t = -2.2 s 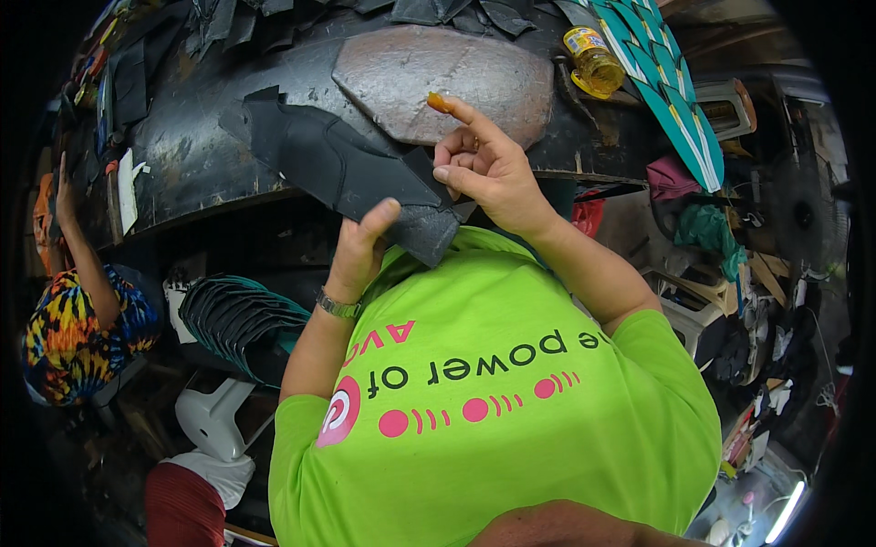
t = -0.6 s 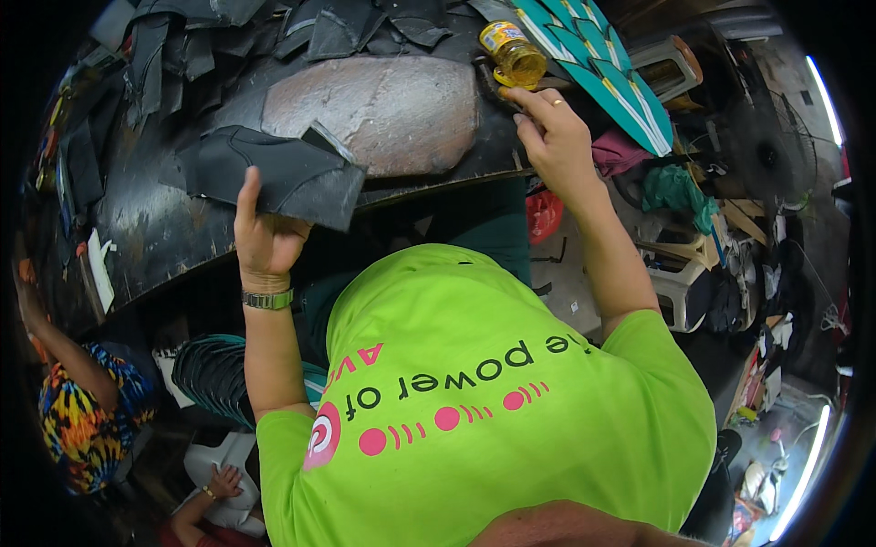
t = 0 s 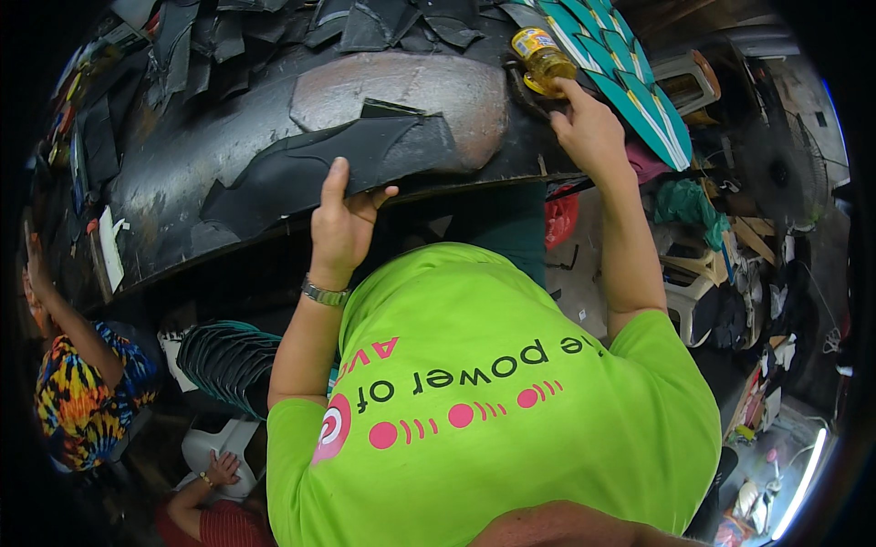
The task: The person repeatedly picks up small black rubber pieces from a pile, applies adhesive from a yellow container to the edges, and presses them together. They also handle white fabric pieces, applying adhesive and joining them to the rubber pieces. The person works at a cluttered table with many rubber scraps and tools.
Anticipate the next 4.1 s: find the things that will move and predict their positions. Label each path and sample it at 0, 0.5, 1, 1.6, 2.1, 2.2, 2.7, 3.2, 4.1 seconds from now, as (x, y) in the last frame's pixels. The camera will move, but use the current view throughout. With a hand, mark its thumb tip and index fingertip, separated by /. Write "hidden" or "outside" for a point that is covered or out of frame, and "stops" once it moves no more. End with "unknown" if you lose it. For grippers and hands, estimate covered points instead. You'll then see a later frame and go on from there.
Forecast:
black rubber shoe upper: (328, 164) (334, 180) (333, 181) (334, 176) (326, 172) (293, 163) (376, 121) (341, 145) (349, 166)
left hand: (331, 160)/(364, 147) (364, 176)/(390, 158) (359, 175)/(385, 152) (357, 174)/(383, 157) (346, 161)/(380, 156) (355, 160)/(369, 154) (293, 235)/(276, 208) (421, 235)/(419, 222) (386, 196)/(396, 208)
right hand: (552, 115)/(553, 92) (463, 162)/(442, 125) (457, 172)/(430, 134) (445, 191)/(406, 173) (445, 206)/(420, 197) (459, 176)/(463, 116) (462, 80)/(484, 16) (431, 149)/(461, 81) (555, 107)/(549, 77)

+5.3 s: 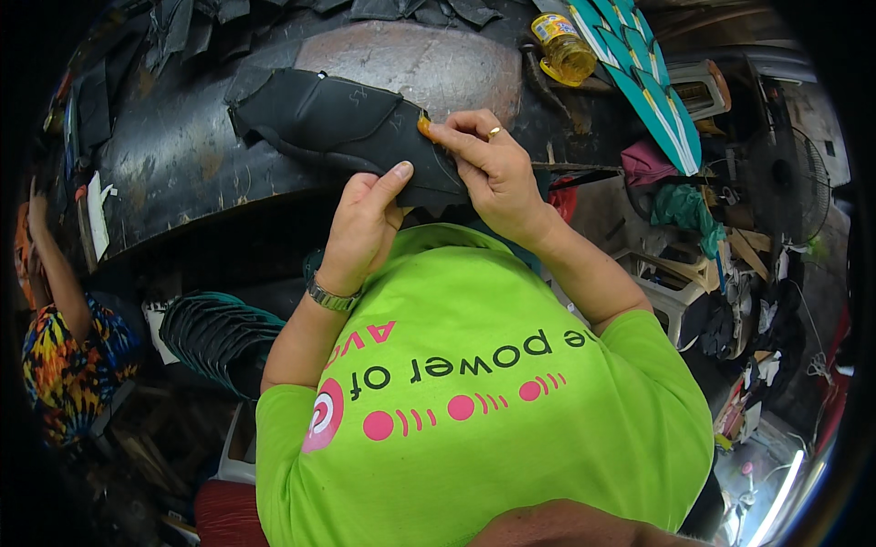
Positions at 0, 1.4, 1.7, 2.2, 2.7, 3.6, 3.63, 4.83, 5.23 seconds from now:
black rubber shoe upper: (349, 126) (343, 113) (322, 122) (337, 117) (328, 108) (328, 111) (328, 112) (143, 0) outside
left hand: (397, 164)/(406, 174) (367, 128)/(372, 123) (350, 117)/(361, 116) (369, 118)/(383, 114) (346, 108)/(373, 96) (358, 107)/(373, 93) (357, 106)/(372, 93) unknown
right hand: (453, 154)/(426, 130) (562, 108)/(570, 71) (566, 107)/(566, 77) (472, 160)/(450, 120) (489, 171)/(473, 145) (436, 196)/(408, 144) (436, 198)/(405, 152) (447, 62)/(463, 18) (451, 62)/(465, 20)

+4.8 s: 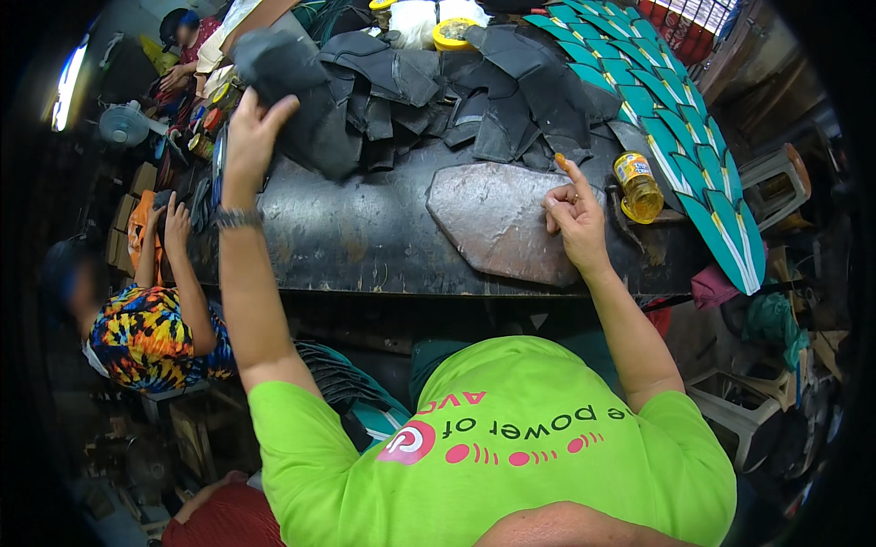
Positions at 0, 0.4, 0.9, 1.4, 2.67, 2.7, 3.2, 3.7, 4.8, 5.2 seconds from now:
black rubber shoe upper: (301, 98) (342, 48) (362, 40) stops
glass glue jar: (638, 185) (638, 185) (638, 185) (638, 185) (396, 216) (375, 208) (353, 208) (383, 201) (378, 206) hidden
yellow jar lid: (637, 213) (637, 213) (637, 213) (637, 213) (425, 236) (400, 224) (372, 209) (399, 204) hidden hidden
left hand: (294, 98)/(283, 86) (303, 59)/(300, 51) (293, 71)/(296, 66) (401, 191)/(397, 166) (426, 232)/(388, 200) (412, 226)/(374, 197) (395, 214)/(355, 200) (416, 220)/(378, 204) (425, 231)/(386, 201) (423, 231)/(383, 197)
right hand: (547, 201)/(560, 160) (550, 202)/(562, 162) (552, 204)/(563, 164) (535, 207)/(552, 158) (483, 262)/(502, 160) (494, 249)/(515, 156) (513, 226)/(525, 169) (395, 231)/(396, 162) (362, 233)/(327, 165) (356, 217)/(345, 188)

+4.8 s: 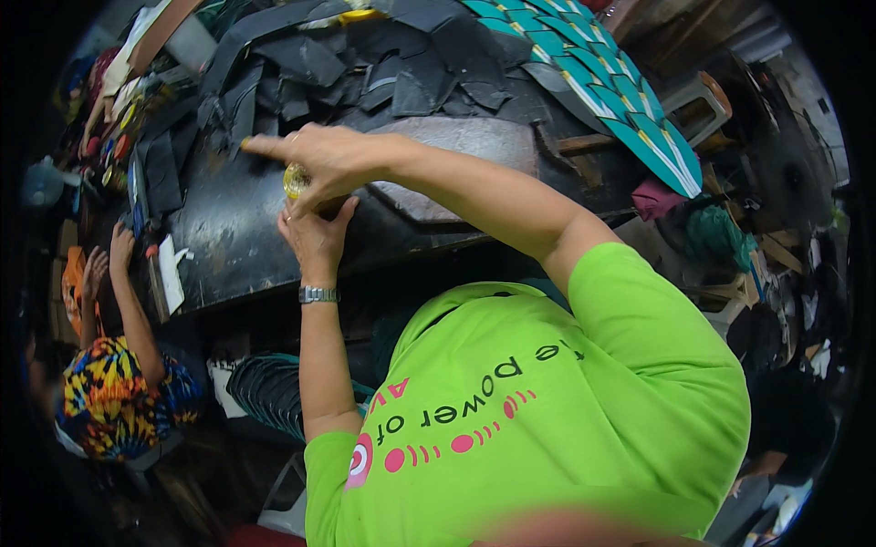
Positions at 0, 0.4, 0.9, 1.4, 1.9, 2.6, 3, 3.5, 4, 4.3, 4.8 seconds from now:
glass glue jar: (304, 186) hidden hidden hidden hidden (212, 194) (211, 186) stops
left hand: (355, 203)/(310, 182) (353, 204)/(307, 178) (340, 249)/(324, 209) (345, 217)/(315, 192) (343, 210)/(310, 195) (242, 188)/(202, 203) (245, 183)/(192, 200) (296, 235)/(257, 219) (307, 236)/(283, 219) (312, 248)/(284, 229) (310, 255)/(283, 238)
right hand: (294, 215)/(247, 152) (283, 203)/(266, 177) (293, 240)/(253, 229) (281, 235)/(250, 197) (276, 234)/(264, 199) (400, 191)/(384, 134) (408, 190)/(390, 134) (416, 186)/(399, 126) outside (353, 3)/outside outside

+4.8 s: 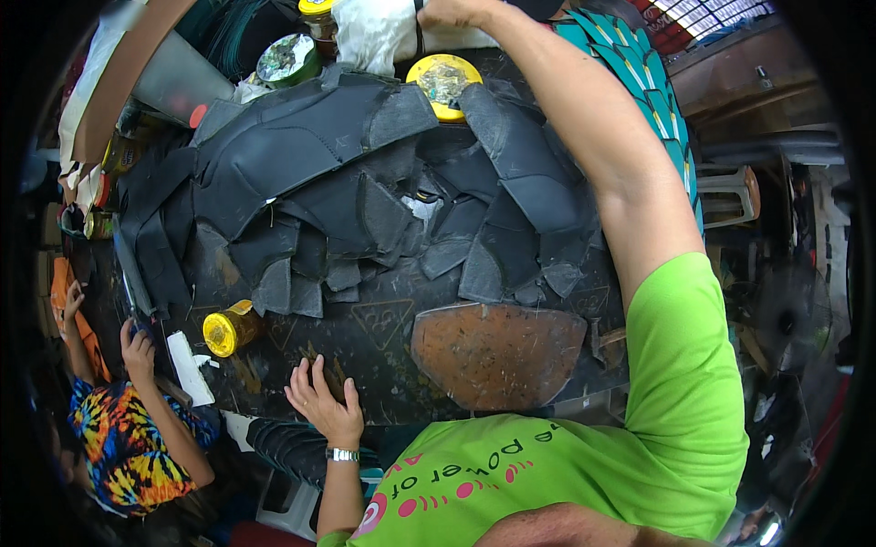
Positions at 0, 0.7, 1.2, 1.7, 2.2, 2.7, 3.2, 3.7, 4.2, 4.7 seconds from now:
bundle of white and black fabric pieces: (411, 30) (447, 355) (473, 366) (467, 384) (467, 390) (464, 382) (462, 365) (468, 385) (460, 375) (466, 385)
black tie strip: (419, 27) (463, 357) (485, 358) (496, 372) (495, 392) (492, 380) (489, 349) (501, 370) (476, 360) (507, 384)
left hand: (346, 379)/(316, 358) (346, 395)/(325, 381) (463, 393)/(454, 377) (490, 396)/(481, 372) (487, 389)/(479, 370) (483, 393)/(478, 373) (474, 385)/(472, 367) (480, 379)/(477, 368) (462, 370)/(463, 358) (489, 394)/(487, 381)
right hand: (423, 7)/outside (479, 375)/(501, 266) (501, 389)/(550, 318) (526, 378)/(568, 343) (509, 402)/(549, 342) (514, 375)/(550, 359) (551, 371)/(585, 350) (535, 388)/(568, 358) (489, 399)/(513, 351) (532, 416)/(536, 366)

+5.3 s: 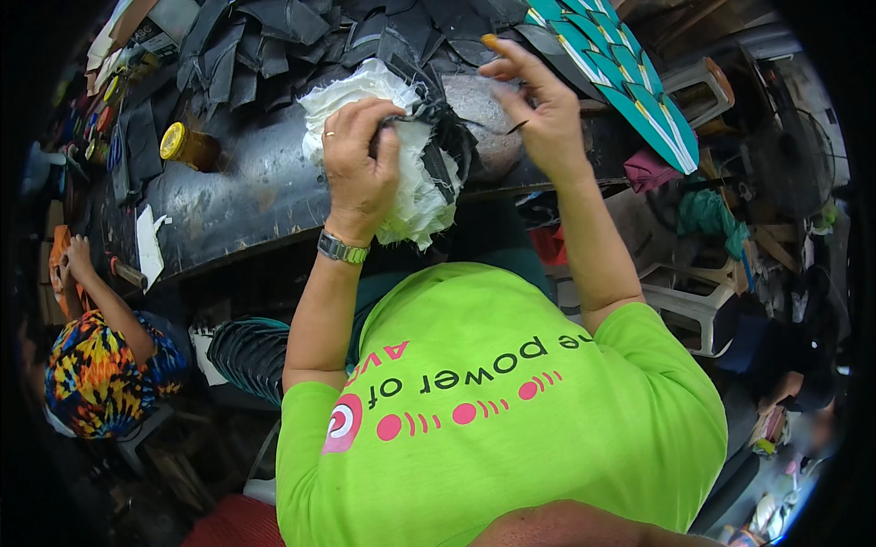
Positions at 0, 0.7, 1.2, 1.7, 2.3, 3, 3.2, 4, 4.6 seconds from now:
bundle of white and black fabric pieces: (397, 148) (366, 166) (366, 166) (371, 165) (365, 165) (369, 166) (375, 163) (370, 165) (366, 167)
black tie strip: (427, 112) (477, 91) hidden hidden hidden hidden hidden hidden hidden
left hand: (386, 126)/(393, 109) (197, 242)/(178, 237) (280, 205)/(266, 187) (282, 255)/(277, 238) (342, 205)/(332, 185) (311, 211)/(286, 183) (294, 192)/(279, 154) (296, 171)/(290, 152) (364, 167)/(324, 134)
right hand: (492, 90)/(487, 42) (506, 75)/(544, 49) (418, 150)/(459, 57) (348, 241)/(293, 223) (396, 144)/(396, 75) (351, 246)/(306, 180) (364, 213)/(322, 162) (355, 195)/(324, 139) (361, 179)/(350, 93)

